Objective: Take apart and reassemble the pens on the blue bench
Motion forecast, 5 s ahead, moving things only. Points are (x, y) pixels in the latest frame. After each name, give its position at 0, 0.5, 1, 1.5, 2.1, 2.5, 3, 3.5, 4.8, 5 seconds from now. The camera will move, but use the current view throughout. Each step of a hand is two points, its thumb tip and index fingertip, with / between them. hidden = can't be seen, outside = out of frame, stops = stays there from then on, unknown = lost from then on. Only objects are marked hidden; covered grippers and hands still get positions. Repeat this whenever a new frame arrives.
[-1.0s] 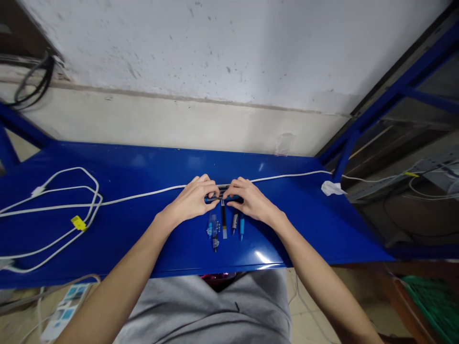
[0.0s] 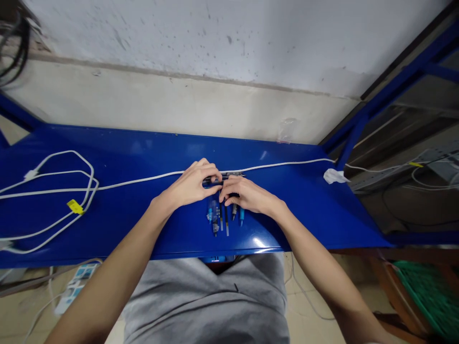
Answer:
blue pen: (214, 184) (227, 187) stops
clear pen barrel with blue clip: (209, 211) (204, 211) (197, 177) (212, 171) (213, 172) (210, 168) (208, 164) (205, 159) (212, 163) hidden
thin ink refill: (227, 218) (226, 216) (223, 212) (231, 166) (233, 165) (228, 172) (220, 163) (211, 154) (220, 160) (225, 165)
left hand: (220, 184)/(219, 184) (207, 193)/(209, 191) (203, 165)/(206, 160) (219, 169)/(222, 168) (221, 170)/(225, 170) (224, 171)/(227, 173) (225, 176)/(225, 183) (206, 160)/(209, 169) (214, 163)/(221, 160) (218, 167)/(224, 169)
right hand: (223, 203)/(220, 205) (225, 198)/(223, 205) (229, 193)/(225, 204) (246, 158)/(242, 164) (250, 156)/(246, 161) (233, 168)/(234, 170) (224, 173)/(230, 176) (223, 191)/(225, 193) (227, 175)/(229, 173) (238, 164)/(241, 159)

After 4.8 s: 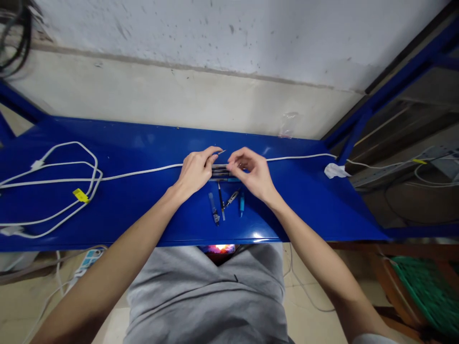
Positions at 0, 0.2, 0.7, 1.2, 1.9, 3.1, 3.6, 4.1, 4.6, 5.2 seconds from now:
clear pen barrel with blue clip: (214, 156) hidden hidden hidden hidden hidden (215, 166) (218, 165) (217, 163) (219, 161)
blue pen grip with tip: (242, 204) (242, 204) (242, 204) (242, 204) (242, 204) (241, 208) (234, 151) (236, 156) stops
thin ink refill: (221, 153) (226, 158) (229, 162) (230, 161) hidden (230, 165) (229, 164) hidden hidden hidden
left hand: (216, 156)/(223, 153) (220, 159)/(226, 161) (222, 164)/(228, 166) (222, 162)/(229, 164) (230, 168)/(229, 175) (225, 165)/(227, 169) (223, 164)/(226, 167) (225, 163)/(227, 167) (223, 161)/(227, 163) (224, 161)/(227, 162)
right hand: (228, 166)/(230, 165) (239, 156)/(242, 151) (232, 160)/(235, 158) (234, 158)/(237, 157) (230, 164)/(233, 175) (243, 216)/(236, 214) (242, 139)/(245, 144) (244, 147)/(246, 150) (243, 146)/(247, 149) (240, 150)/(242, 152)

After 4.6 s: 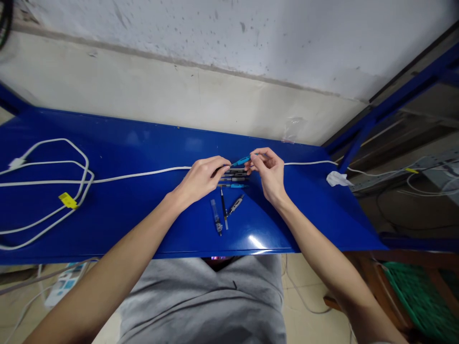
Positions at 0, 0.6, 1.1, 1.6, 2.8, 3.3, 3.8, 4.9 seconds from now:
blue pen grip with tip: (242, 161) (240, 163) (239, 163) (237, 165) (242, 167) (239, 172) (237, 168) (237, 167)
left hand: (228, 167)/(232, 169) (229, 168)/(232, 168) (230, 168)/(235, 166) (228, 166)/(234, 148) (231, 170)/(232, 168) stops
right hand: (251, 153)/(253, 155) (248, 157)/(248, 158) (251, 158)/(248, 159) (246, 164)/(244, 162) (237, 170)/(236, 172) (242, 163)/(247, 181) (241, 163)/(242, 174) (242, 162)/(248, 179)

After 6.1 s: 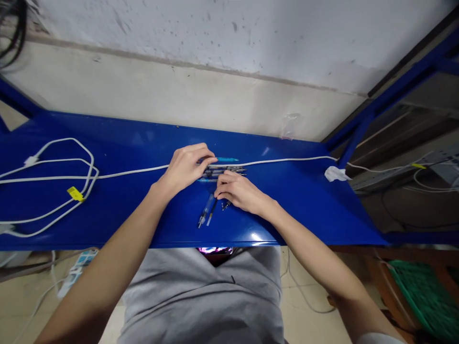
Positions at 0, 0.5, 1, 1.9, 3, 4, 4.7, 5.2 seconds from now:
blue pen: (212, 181) (224, 179) (223, 185) (223, 180) stops
clear pen barrel with black clip: (207, 210) (205, 209) (205, 209) (205, 209) hidden (210, 163) stops
thin ink refill: (212, 212) (214, 208) (214, 208) (214, 208) (215, 197) (229, 159) (215, 160) (217, 162)
left hand: (216, 158)/(215, 162) (223, 180)/(218, 181) (223, 186)/(217, 185) (203, 201)/(204, 205) (202, 189)/(209, 176) (218, 163)/(220, 165) (214, 160)/(215, 166) (215, 162)/(216, 168)
right hand: (216, 194)/(215, 200) (227, 183)/(230, 182) (231, 186)/(234, 188) (226, 186)/(221, 191) (232, 176)/(226, 184) (251, 157)/(246, 161) (222, 190)/(219, 192) (219, 201)/(220, 208)

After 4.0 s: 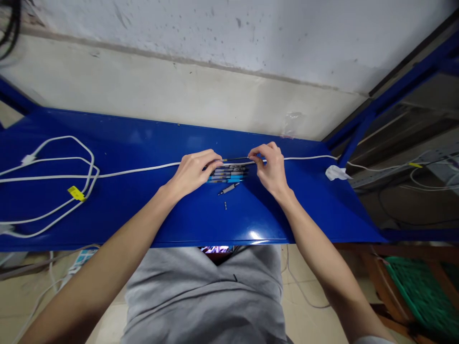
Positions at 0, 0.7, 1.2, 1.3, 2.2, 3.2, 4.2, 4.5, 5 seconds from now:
thin ink refill: (235, 159) (221, 160) (223, 162) (224, 163) (230, 164) (231, 163) hidden hidden hidden
small metal spring: (225, 205) (225, 205) (221, 205) (223, 190) (235, 165) (234, 165) hidden hidden hidden
left hand: (221, 161)/(223, 164) (217, 159)/(218, 165) (218, 161)/(218, 167) (218, 161)/(219, 168) (221, 164)/(222, 172) (223, 164)/(224, 169) (231, 174)/(235, 170) (232, 172)/(229, 178) (223, 163)/(224, 165)
right hand: (254, 156)/(249, 160) (226, 189)/(223, 191) (223, 200)/(223, 207) (226, 187)/(225, 190) (234, 167)/(235, 167) (235, 164)/(235, 163) (231, 166)/(239, 173) (233, 164)/(238, 179) (226, 193)/(229, 188)

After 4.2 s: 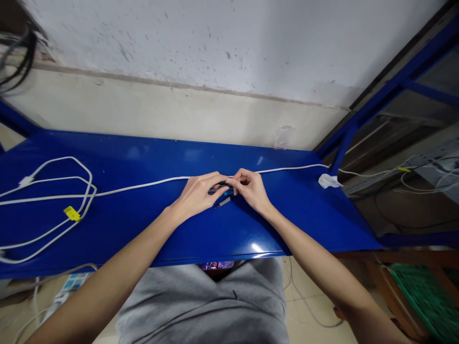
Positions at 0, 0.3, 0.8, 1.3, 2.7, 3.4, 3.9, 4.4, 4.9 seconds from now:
gray pen grip with tip: (224, 202) (224, 202) (223, 204) (228, 182) (233, 172) (232, 177) (232, 181) (231, 179) (228, 179)
left hand: (226, 187)/(231, 182) (227, 185)/(225, 191) (218, 177)/(220, 178) (217, 180)/(217, 184) (222, 180)/(221, 184) (217, 181)/(233, 173) (225, 186)/(227, 181) (223, 183)/(226, 180) (222, 182)/(226, 181)
right hand: (226, 180)/(234, 186) (228, 178)/(233, 192) (222, 206)/(225, 200) (231, 183)/(233, 182) (234, 174)/(240, 170) (227, 181)/(230, 178) (227, 182)/(229, 177) (228, 177)/(230, 184) (230, 175)/(238, 192)

